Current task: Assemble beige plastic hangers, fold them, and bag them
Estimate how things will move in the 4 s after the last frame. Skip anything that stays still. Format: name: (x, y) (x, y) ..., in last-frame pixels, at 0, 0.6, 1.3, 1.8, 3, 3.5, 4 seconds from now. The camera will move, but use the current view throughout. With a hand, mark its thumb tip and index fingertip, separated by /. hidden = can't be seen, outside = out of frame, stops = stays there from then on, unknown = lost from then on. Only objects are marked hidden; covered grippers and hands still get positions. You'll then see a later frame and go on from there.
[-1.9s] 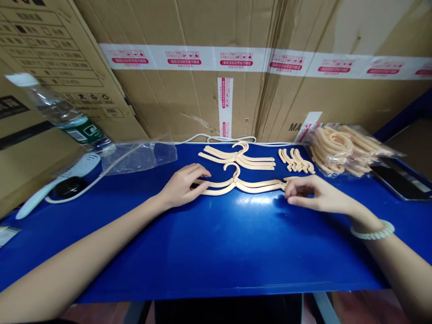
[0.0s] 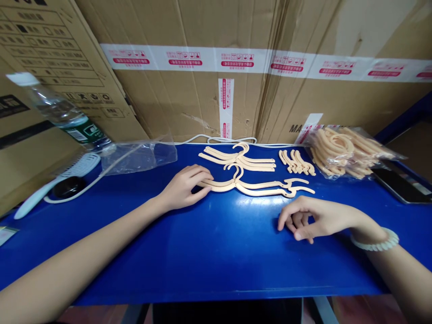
left hand: (210, 186)/(213, 181) (202, 175)/(208, 175) (200, 172)/(206, 174) (198, 173)/(205, 174) (217, 190)/(225, 189) (217, 190)/(226, 188) (216, 187)/(223, 186)
right hand: (294, 241)/(280, 232) (294, 241)/(280, 232) (287, 211)/(280, 206) (268, 172)/(266, 169) (294, 172)/(291, 172) (293, 170)/(284, 170) (306, 152)/(300, 150)

